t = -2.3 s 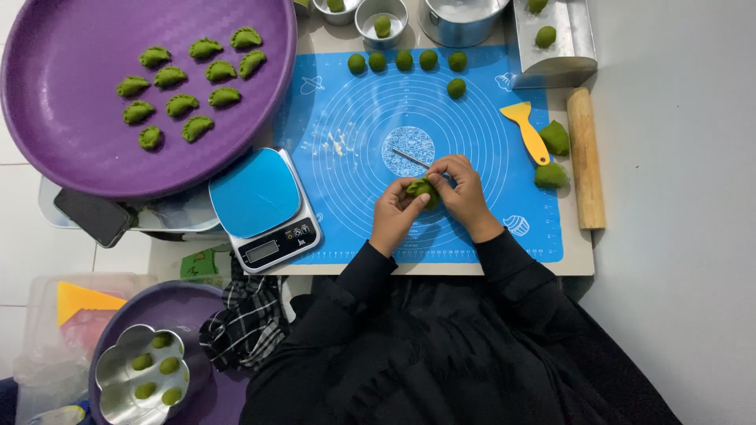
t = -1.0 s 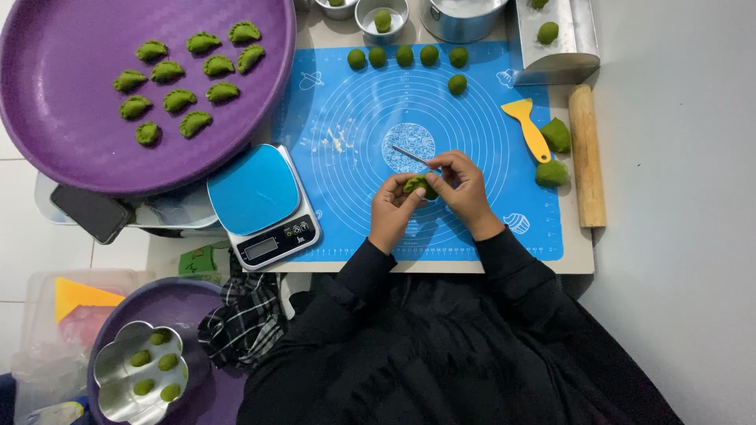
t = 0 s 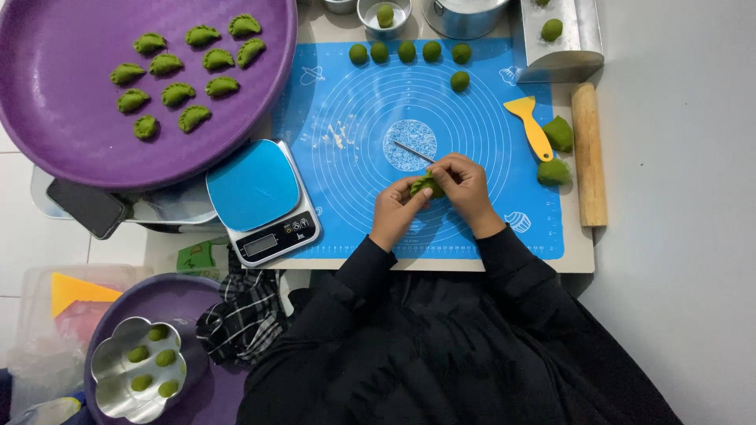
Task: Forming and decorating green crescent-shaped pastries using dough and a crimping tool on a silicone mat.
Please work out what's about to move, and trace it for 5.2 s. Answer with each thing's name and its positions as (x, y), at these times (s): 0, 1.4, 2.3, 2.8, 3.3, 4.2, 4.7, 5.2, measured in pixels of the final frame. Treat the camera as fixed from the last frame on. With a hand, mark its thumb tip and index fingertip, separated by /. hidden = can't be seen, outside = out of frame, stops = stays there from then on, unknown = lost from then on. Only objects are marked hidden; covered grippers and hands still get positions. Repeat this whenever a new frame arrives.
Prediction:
right hand: (429, 166)/(426, 174) (427, 166)/(424, 169) (430, 164)/(430, 169) (431, 163)/(428, 167) (434, 161)/(431, 173) (442, 157)/(429, 170) (427, 166)/(422, 174) (432, 161)/(428, 168)

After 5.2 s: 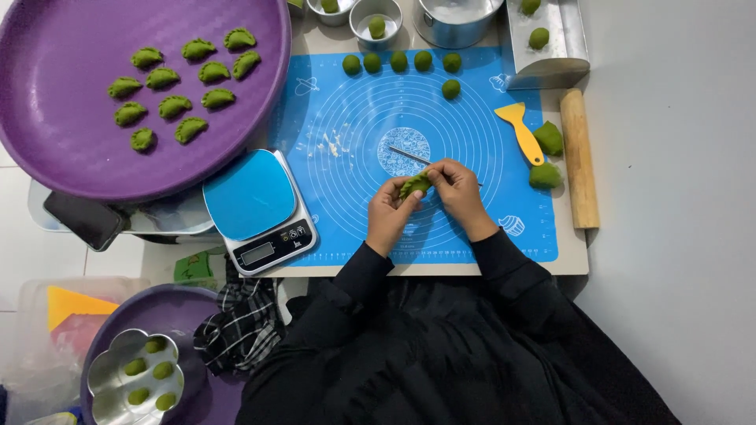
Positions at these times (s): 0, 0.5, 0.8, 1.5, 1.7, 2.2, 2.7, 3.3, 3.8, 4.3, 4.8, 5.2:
green crimped crescent pastry: (415, 185) (409, 185) (411, 185) (407, 183) (408, 184) (358, 159) (191, 54) (212, 27) (217, 21) stops
left hand: (420, 193)/(415, 178) (414, 190)/(409, 176) (416, 190)/(411, 176) (412, 190)/(407, 175) (414, 190)/(409, 176) (370, 165)/(364, 152) (213, 64)/(203, 56) (220, 42)/(211, 26) (246, 52)/(234, 26) (406, 214)/(410, 180) (409, 192)/(411, 174) (398, 184)/(401, 169)
right hand: (425, 167)/(422, 174) (422, 171)/(414, 173) (421, 170)/(421, 179) (420, 173)/(415, 160) (420, 174)/(421, 161) (418, 172)/(415, 153) (421, 218)/(417, 206) (428, 257)/(423, 239) (429, 254)/(423, 239) (437, 221)/(432, 215) (455, 179)/(445, 203) (445, 181)/(442, 197)

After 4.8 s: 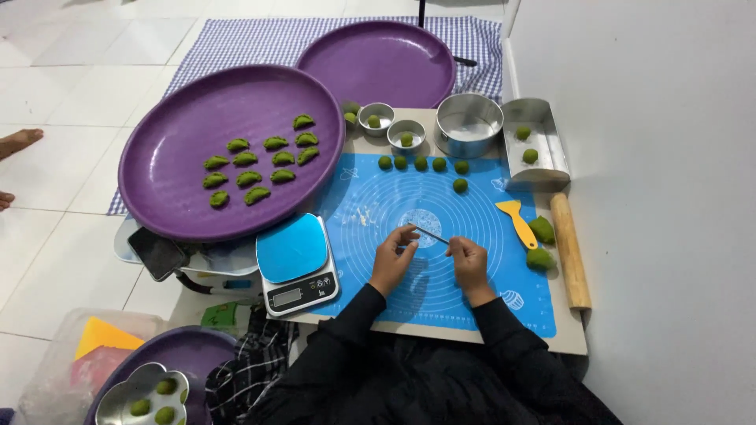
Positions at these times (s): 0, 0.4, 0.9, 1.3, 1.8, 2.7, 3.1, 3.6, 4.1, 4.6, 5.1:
small green dough ball: (461, 185) (461, 185) (461, 185) (461, 185) (439, 163) (382, 250) (330, 295) (333, 290) (314, 290) (344, 273) (348, 260)
left hand: (415, 242)/(416, 228) (406, 237)/(409, 224) (399, 231)/(400, 219) (399, 230)/(401, 220) (401, 231)/(403, 220) (412, 235)/(410, 227) (412, 233)/(413, 231) (411, 240)/(410, 228) (406, 237)/(406, 233) (406, 233)/(409, 232) (412, 238)/(402, 230)
right hand: (453, 234)/(445, 253) (444, 233)/(442, 247) (530, 207)/(519, 194) (471, 192)/(468, 180) (448, 165)/(450, 158) (406, 249)/(401, 224) (410, 236)/(407, 224) (412, 233)/(412, 231) (411, 235)/(417, 207) (411, 235)/(413, 234) (411, 237)/(408, 226)

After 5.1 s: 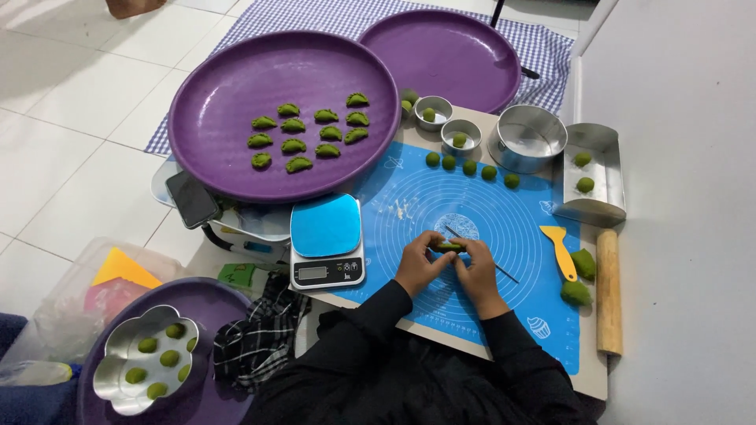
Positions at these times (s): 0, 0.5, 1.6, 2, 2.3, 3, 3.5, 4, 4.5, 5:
small green dough ball: (449, 247) (451, 247) (453, 251) (451, 249) (452, 247) (446, 246) (461, 242) (449, 243) (454, 255) (458, 268)
left hand: (453, 253)/(445, 243) (446, 246)/(451, 247) (457, 257)/(446, 252) (454, 255)/(452, 253) (452, 251)/(452, 251) (447, 245)/(448, 239) (457, 251)/(443, 222) (448, 243)/(454, 246) (456, 263)/(460, 261) (459, 277)/(458, 273)
right hand: (450, 252)/(451, 240) (452, 249)/(452, 241) (458, 248)/(454, 245) (456, 249)/(457, 243) (455, 249)/(453, 254) (451, 249)/(455, 240) (467, 242)/(466, 244) (450, 251)/(458, 242) (455, 250)/(456, 251) (467, 251)/(461, 264)

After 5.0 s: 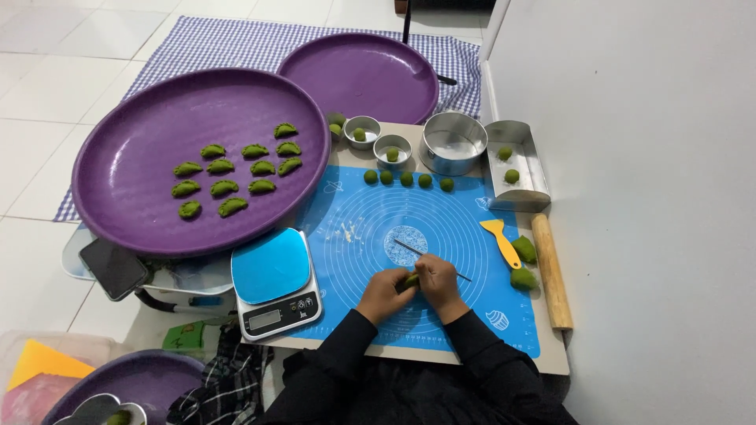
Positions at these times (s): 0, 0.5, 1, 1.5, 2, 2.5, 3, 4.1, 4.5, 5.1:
left hand: (414, 288)/(411, 284) (415, 284)/(416, 285) (427, 294)/(421, 282) (401, 266)/(409, 267) (398, 260)/(403, 267) (405, 269)/(406, 270) (413, 277)/(410, 275) (408, 278)/(399, 255) (416, 293)/(416, 269) (430, 309)/(414, 264)
right hand: (415, 261)/(413, 275) (425, 258)/(418, 270) (419, 254)/(417, 269) (408, 257)/(410, 270) (406, 259)/(402, 254) (412, 254)/(408, 258) (414, 253)/(410, 264) (407, 258)/(405, 251) (489, 251)/(497, 246) (540, 298)/(540, 265)

